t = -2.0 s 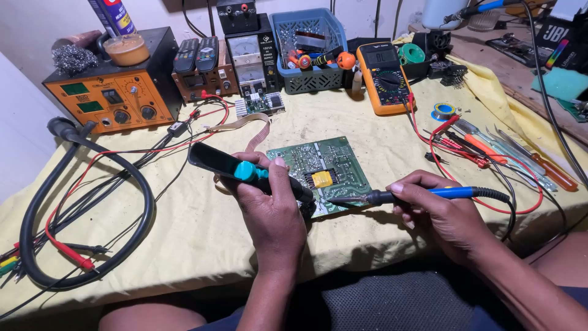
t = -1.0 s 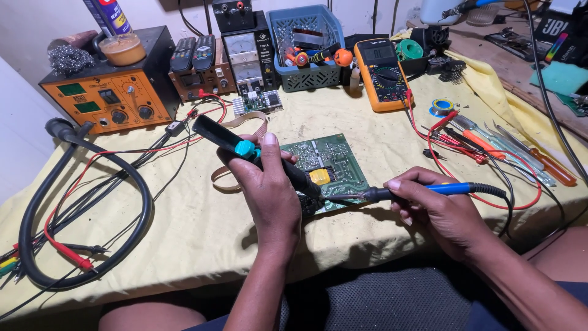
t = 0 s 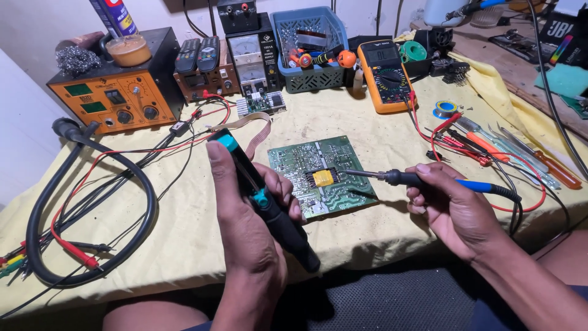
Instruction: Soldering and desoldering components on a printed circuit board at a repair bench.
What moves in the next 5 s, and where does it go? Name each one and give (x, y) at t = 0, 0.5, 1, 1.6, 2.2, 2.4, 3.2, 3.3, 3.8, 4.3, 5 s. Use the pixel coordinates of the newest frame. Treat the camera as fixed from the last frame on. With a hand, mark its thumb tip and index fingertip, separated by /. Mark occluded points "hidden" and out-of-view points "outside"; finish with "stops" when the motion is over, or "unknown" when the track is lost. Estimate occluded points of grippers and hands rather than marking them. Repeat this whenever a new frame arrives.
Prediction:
black and teal desoldering pump: (266, 206) (266, 200) (271, 195) (259, 216) (270, 210) (277, 211) (264, 203) (266, 203) (268, 194) (270, 196) (270, 202)
left hand: (209, 149)/(268, 190) (250, 178)/(266, 170) (275, 159)/(267, 163) (237, 182)/(260, 187) (263, 176)/(261, 176) (271, 175)/(264, 175) (291, 206)/(273, 222) (292, 208)/(274, 222) (296, 194)/(292, 189) (296, 196)/(289, 198) (295, 207)/(281, 215)

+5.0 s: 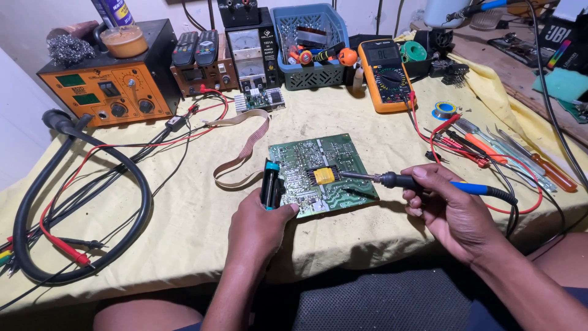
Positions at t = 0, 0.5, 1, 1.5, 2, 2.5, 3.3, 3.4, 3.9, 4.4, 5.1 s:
black and teal desoldering pump: (269, 200) (266, 199) (258, 200) (254, 201) (252, 201) (252, 202) (253, 195) (252, 192) (254, 180) (255, 179) (237, 191)
blue-handled soldering iron: (443, 185) (440, 186) (452, 183) (449, 173) (439, 164) (447, 160) (520, 19) (510, 17) (466, 35) stops
green circuit board with ribbon cable: (322, 175) (322, 174) (319, 175) (316, 176) (315, 177) (314, 177) (314, 172) (314, 169) (314, 162) (315, 162) (315, 171)
left hand: (294, 205)/(280, 213) (294, 206)/(279, 208) (292, 204)/(274, 206) (290, 204)/(270, 207) (290, 205)/(271, 206) (288, 203)/(272, 208) (289, 203)/(271, 210) (288, 202)/(277, 206) (288, 196)/(275, 198) (289, 195)/(280, 196) (277, 186)/(260, 200)
right hand: (416, 174)/(410, 175) (414, 173)/(406, 175) (410, 176)/(411, 182) (400, 174)/(401, 188) (389, 170)/(391, 185) (397, 162)/(399, 176) (504, 8)/(500, 14) (496, 13)/(494, 10) (472, 24)/(461, 35) (464, 28)/(444, 48) (463, 39)/(445, 43)

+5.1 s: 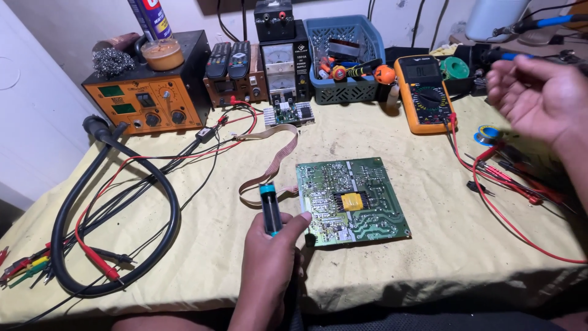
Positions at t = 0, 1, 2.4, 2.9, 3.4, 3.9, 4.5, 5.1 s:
black and teal desoldering pump: (273, 226) (449, 189) (442, 203) stops
green circuit board with ribbon cable: (350, 200) (353, 204) (356, 176) stops
orange-handled double-ended pick tool: (530, 174) (530, 174) (532, 175) (537, 174) (554, 166) (563, 134) (521, 79) (409, 62)
left hand: (308, 213)/(290, 227) (352, 251)/(347, 209) (334, 144)/(340, 157) (330, 138)/(332, 159) stops
right hand: (518, 61)/(497, 65) (446, 197)/(449, 198) (522, 169)/(519, 168) (522, 160)/(520, 166) (544, 149)/(548, 153) (568, 110)/outside (541, 37)/(553, 41) (426, 22)/(438, 24)

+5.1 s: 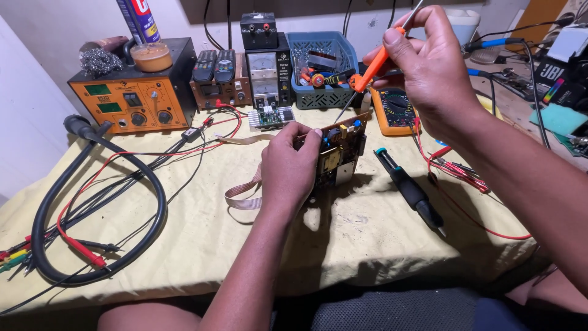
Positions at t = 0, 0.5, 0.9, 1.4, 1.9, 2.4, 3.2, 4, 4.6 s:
orange-handled double-ended pick tool: (378, 63) (358, 73) (350, 72) (350, 74) (351, 74) (352, 76) (353, 76) (344, 78) (352, 83)
right hand: (389, 31)/(399, 33) (360, 44)/(369, 42) (347, 46)/(359, 41) (347, 48)/(349, 46) (348, 49)/(353, 50) (350, 50)/(354, 51) (352, 50)/(356, 50) (338, 51)/(342, 54) (349, 59)/(352, 58)

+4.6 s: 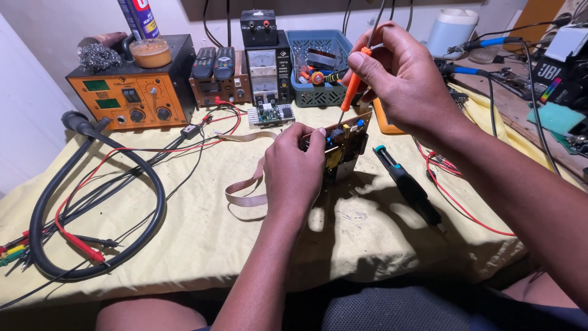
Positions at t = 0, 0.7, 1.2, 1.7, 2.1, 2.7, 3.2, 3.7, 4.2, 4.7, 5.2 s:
green circuit board with ribbon cable: (336, 157) (337, 158) (337, 158) (337, 157) (337, 156) (349, 157) (355, 169) stops
orange-handled double-ended pick tool: (355, 81) (358, 84) (360, 85) (361, 86) (364, 85) (397, 174) (380, 193) (382, 191) (408, 188) (447, 109) (441, 130)
left hand: (318, 131)/(317, 147) (317, 129)/(317, 144) (317, 127)/(317, 144) (316, 127)/(317, 142) (316, 128)/(317, 143) (332, 146)/(332, 156) (346, 160)/(343, 165) (345, 160)/(342, 165) (343, 162)/(341, 171) (344, 162)/(341, 170) (349, 171)/(347, 178)
right hand: (352, 57)/(355, 55) (356, 60)/(359, 62) (358, 60)/(361, 65) (360, 63)/(363, 66) (364, 63)/(364, 65) (365, 155)/(367, 159) (354, 162)/(356, 169) (351, 160)/(354, 171) (401, 153)/(380, 158) (482, 69)/(465, 84) (481, 96)/(454, 111)

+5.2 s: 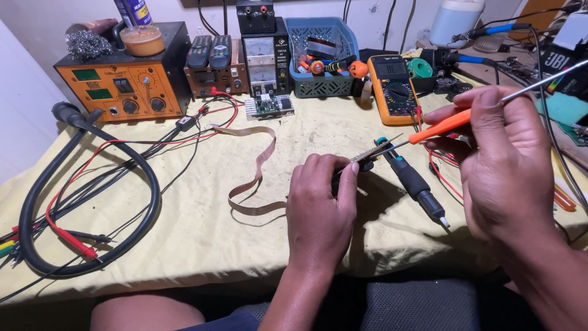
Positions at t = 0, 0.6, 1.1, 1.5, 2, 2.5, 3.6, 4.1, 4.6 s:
blue-handled soldering iron: (470, 59) (470, 59) (470, 59) (470, 59) (470, 59) (470, 59) (508, 42) (465, 141) (427, 204)
green circuit board with ribbon cable: (358, 163) (344, 187) (337, 188) (338, 190) (338, 191) (328, 178) (328, 178) (326, 181) (324, 181)
orange-handled double-ended pick tool: (450, 122) (430, 195) (447, 168) (462, 148) (450, 164) (442, 163) stops
left hand: (351, 166)/(349, 173) (348, 217)/(349, 202) (336, 228)/(336, 215) (312, 203)/(293, 188) (305, 192)/(294, 208) (299, 182)/(296, 195) (297, 182)/(293, 190) (295, 185)/(289, 189) (294, 185)/(288, 191)
right hand: (493, 86)/(464, 103) (409, 170)/(399, 182) (443, 152)/(416, 151) (457, 141)/(450, 133) (438, 146)/(437, 145) (452, 80)/(451, 78) (519, 39)/(510, 38) (438, 131)/(416, 124) (394, 198)/(383, 198)

